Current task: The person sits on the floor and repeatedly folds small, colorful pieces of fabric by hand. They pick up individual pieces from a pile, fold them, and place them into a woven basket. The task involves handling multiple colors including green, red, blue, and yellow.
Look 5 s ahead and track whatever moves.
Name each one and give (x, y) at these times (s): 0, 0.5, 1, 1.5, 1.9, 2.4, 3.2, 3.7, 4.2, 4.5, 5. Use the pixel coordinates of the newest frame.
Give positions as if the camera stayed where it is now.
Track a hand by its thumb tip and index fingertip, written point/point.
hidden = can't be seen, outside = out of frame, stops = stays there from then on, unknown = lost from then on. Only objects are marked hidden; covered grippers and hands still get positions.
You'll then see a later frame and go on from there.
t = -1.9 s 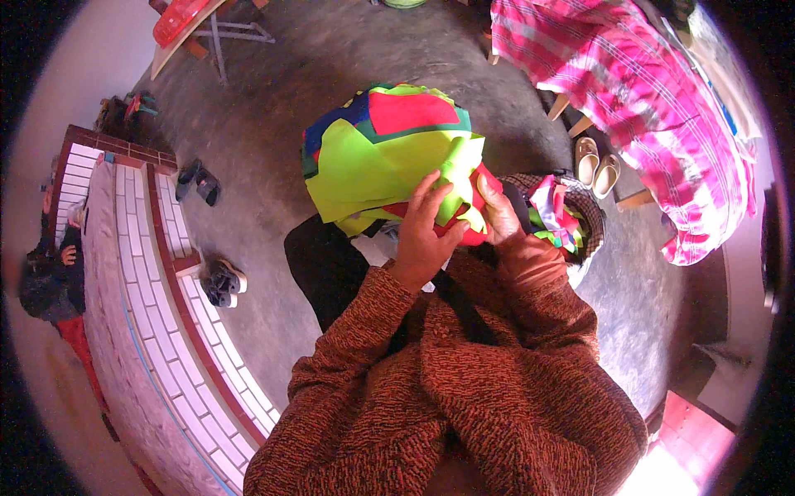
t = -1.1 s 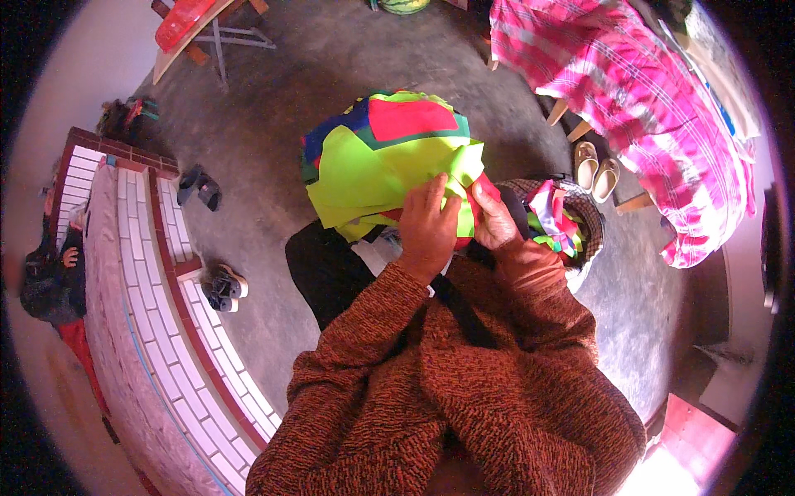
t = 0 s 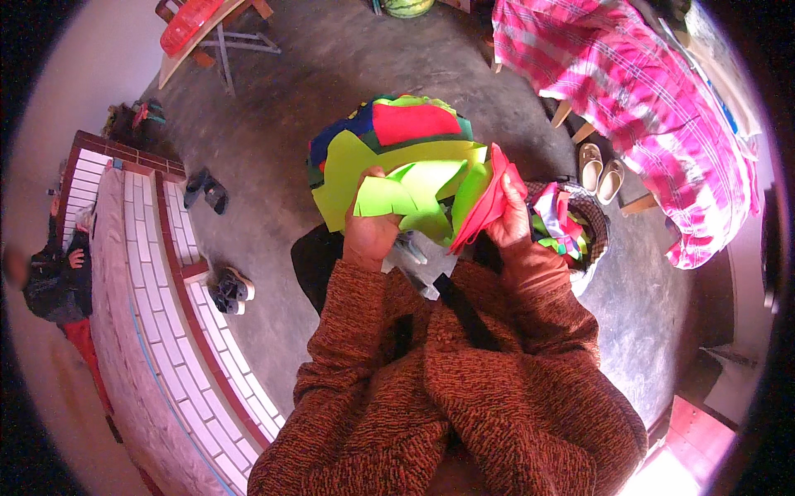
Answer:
large lime green fabric piece: (412, 193) (412, 170) (412, 174) (404, 123) (412, 158) (416, 166) (403, 162) stops
notched red fabric piece: (482, 205) (490, 204) (490, 204) (491, 204) (490, 204) (475, 203) (456, 218) (444, 230) (442, 217) (426, 217) (448, 223)
narrow lime green fabric piece: (470, 192) (486, 186) (483, 192) (485, 193) (483, 190) hidden hidden hidden hidden hidden hidden
rectangular red fabric piece: hidden hidden hidden hidden hidden hidden (485, 199) (468, 207) (463, 203) (467, 212) hidden
left hand: (366, 179)/(382, 171) (343, 155)/(358, 145) (382, 175)/(372, 161) (378, 122)/(373, 104) (412, 182)/(388, 167) (409, 211)/(379, 195) (454, 215)/(448, 196) (439, 211)/(443, 202) (439, 212)/(438, 201) (417, 205)/(419, 204) (440, 212)/(431, 201)
right hand: (507, 176)/(492, 156) (516, 174)/(504, 152) (516, 176)/(503, 157) (517, 176)/(505, 152) (516, 174)/(503, 153) (501, 181)/(486, 165) (472, 209)/(457, 187) (457, 220)/(443, 200) (463, 202)/(446, 194) (470, 200)/(455, 188) (457, 233)/(443, 223)

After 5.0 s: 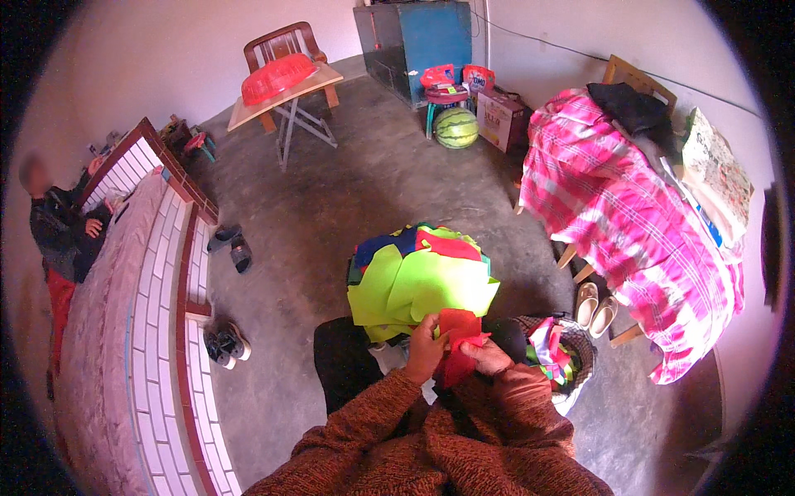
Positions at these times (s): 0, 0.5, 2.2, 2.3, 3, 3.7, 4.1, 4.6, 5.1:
notched red fabric piece: (456, 339) (451, 345) (456, 340) (456, 340) (435, 314) (428, 249) (446, 242) (442, 239) (438, 245)
left hand: (452, 328)/(446, 318) (447, 327)/(445, 319) (461, 340)/(451, 328) (461, 339)/(452, 327) (431, 313)/(429, 298) (420, 241)/(416, 225) (429, 227)/(417, 222) (423, 229)/(410, 223) (394, 242)/(378, 236)
right hand: (462, 347)/(451, 338) (469, 335)/(454, 327) (472, 325)/(452, 320) (474, 324)/(453, 320) (478, 322)/(475, 303) (485, 324)/(483, 303) unknown

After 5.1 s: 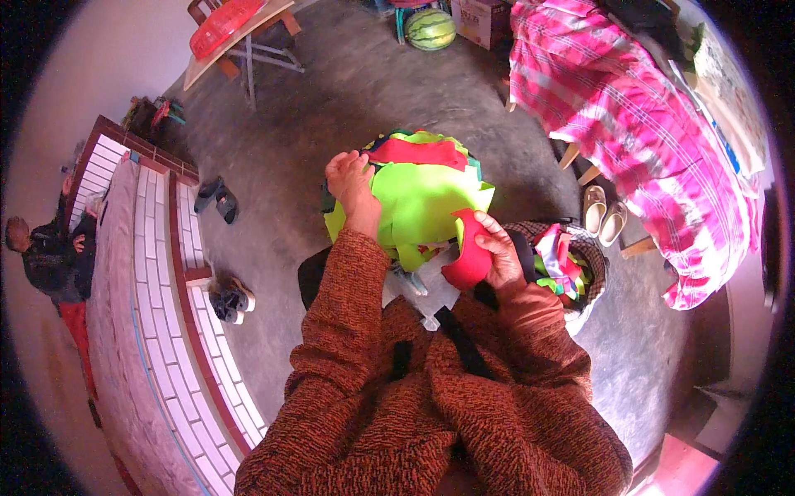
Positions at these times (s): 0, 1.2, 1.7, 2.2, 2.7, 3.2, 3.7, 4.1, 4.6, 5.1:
narrow lime green fabric piece: (460, 232) hidden (442, 226) (435, 231) (429, 235) (451, 248) (419, 229) (377, 192) (343, 151) (386, 170)
rectangular red fabric piece: (470, 257) (460, 251) (457, 246) (460, 256) (439, 225) (467, 232) (473, 248) stops
left hand: (364, 157)/(346, 155) (453, 239)/(455, 242) (435, 231)/(441, 237) (459, 247)/(458, 231) (440, 236)/(438, 225) (443, 239)/(446, 222) (398, 215)/(405, 199) (359, 208)/(358, 190) (325, 148)/(323, 140) (380, 201)/(387, 187)
right hand: (478, 239)/(475, 214) (475, 238)/(489, 197) (481, 232)/(487, 199) (477, 238)/(485, 201) (451, 253)/(458, 229) (466, 239)/(462, 218) (501, 220)/(478, 213) stops

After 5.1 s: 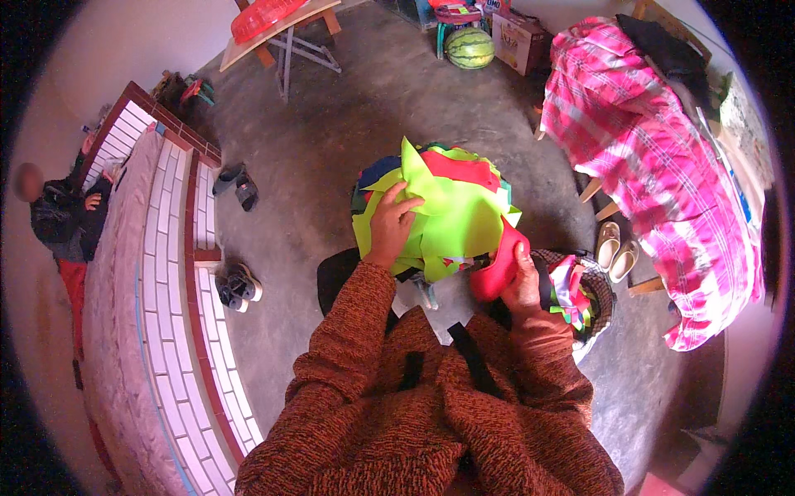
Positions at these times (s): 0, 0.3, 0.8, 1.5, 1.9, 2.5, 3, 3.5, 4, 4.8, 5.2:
narrow lime green fabric piece: (420, 180) (409, 155) (410, 171) stops
rectangular red fabric piece: (498, 263) (500, 262) (498, 263) (503, 248) (515, 168) (458, 182) (469, 186) stops
left hand: (411, 210)/(420, 197) (417, 183)/(425, 169) (414, 204)/(415, 186) (430, 212)/(423, 186) (437, 219)/(430, 192) (426, 210)/(413, 184) (445, 202)/(440, 177) (442, 202)/(433, 174) (436, 199)/(428, 171) (437, 209)/(427, 180) (437, 212)/(427, 182)
right hand: (524, 244)/(505, 234) (524, 244)/(507, 234) (524, 244)/(505, 234) (515, 244)/(505, 228) (475, 170)/(480, 138) (433, 206)/(431, 176) (440, 207)/(437, 180) (464, 225)/(462, 188) (614, 317)/(611, 314) (547, 286)/(580, 272) (550, 295)/(568, 285)

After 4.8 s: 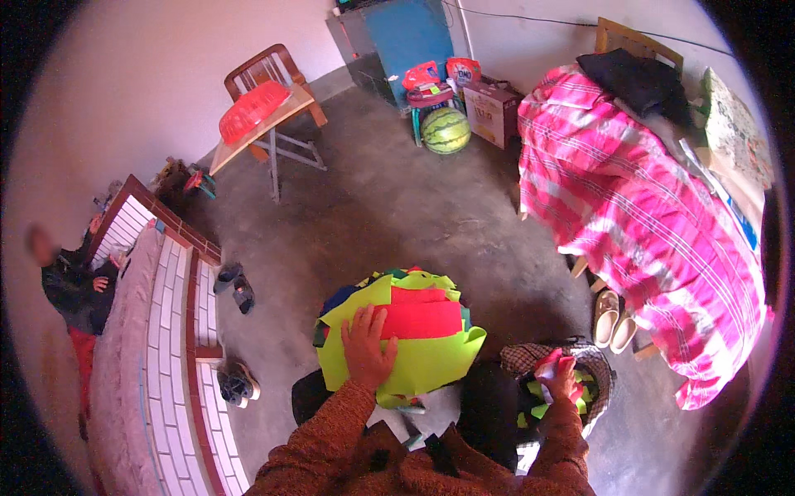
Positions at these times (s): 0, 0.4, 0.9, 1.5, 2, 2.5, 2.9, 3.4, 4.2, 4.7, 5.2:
bunch of pink, red and white fabric scraps: (554, 371) (553, 379) (566, 380) (589, 385) (584, 392) (573, 401) (606, 407) (593, 411) (457, 363) (433, 387) (425, 393)
long pinkish-red fabric strip: hidden hidden hidden hidden hidden hidden hidden hidden hidden (494, 332) (469, 345)
right hand: (540, 379)/(576, 357) (545, 384)/(565, 371) (563, 388)/(576, 385) (581, 387)/(593, 375) (591, 385)/(595, 370) (588, 393)/(596, 388) (617, 393)/(619, 388) (629, 394)/(628, 372) (512, 339)/(488, 317) (486, 356)/(467, 335) (466, 363)/(446, 345)

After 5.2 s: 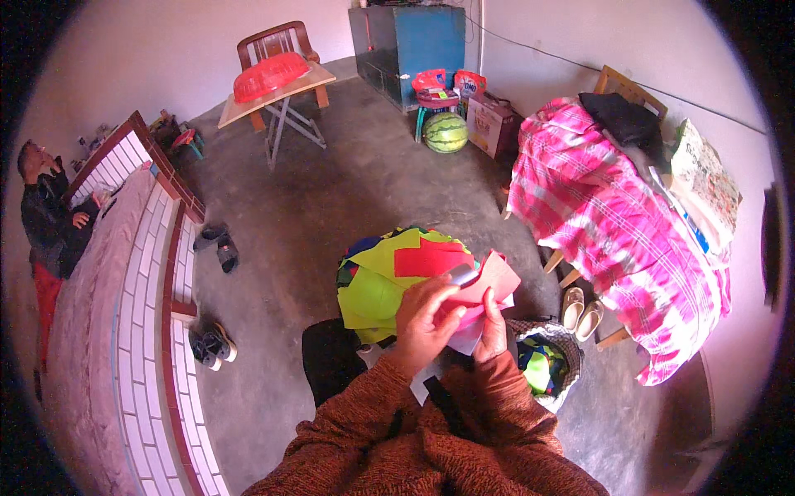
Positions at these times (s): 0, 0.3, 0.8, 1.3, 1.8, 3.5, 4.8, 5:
bunch of pink, red and white fabric scraps: (478, 298) (476, 299) (456, 315) (448, 323) (447, 327) (480, 314) (485, 309) (484, 308)
long pinkish-red fabric strip: (492, 279) (483, 281) (462, 293) (455, 306) (453, 312) (375, 292) stops
left hand: (458, 308)/(455, 288) (464, 313)/(464, 295) (453, 311)/(439, 290) (449, 309)/(438, 298) (447, 312)/(441, 301) (371, 293)/(350, 280) (423, 299)/(428, 282) (420, 295)/(428, 278)
right hand: (492, 291)/(470, 282) (477, 307)/(464, 292) (456, 318)/(453, 299) (475, 305)/(450, 296) (465, 310)/(446, 303) (500, 301)/(484, 287) (515, 299)/(491, 287) (512, 300)/(489, 289)

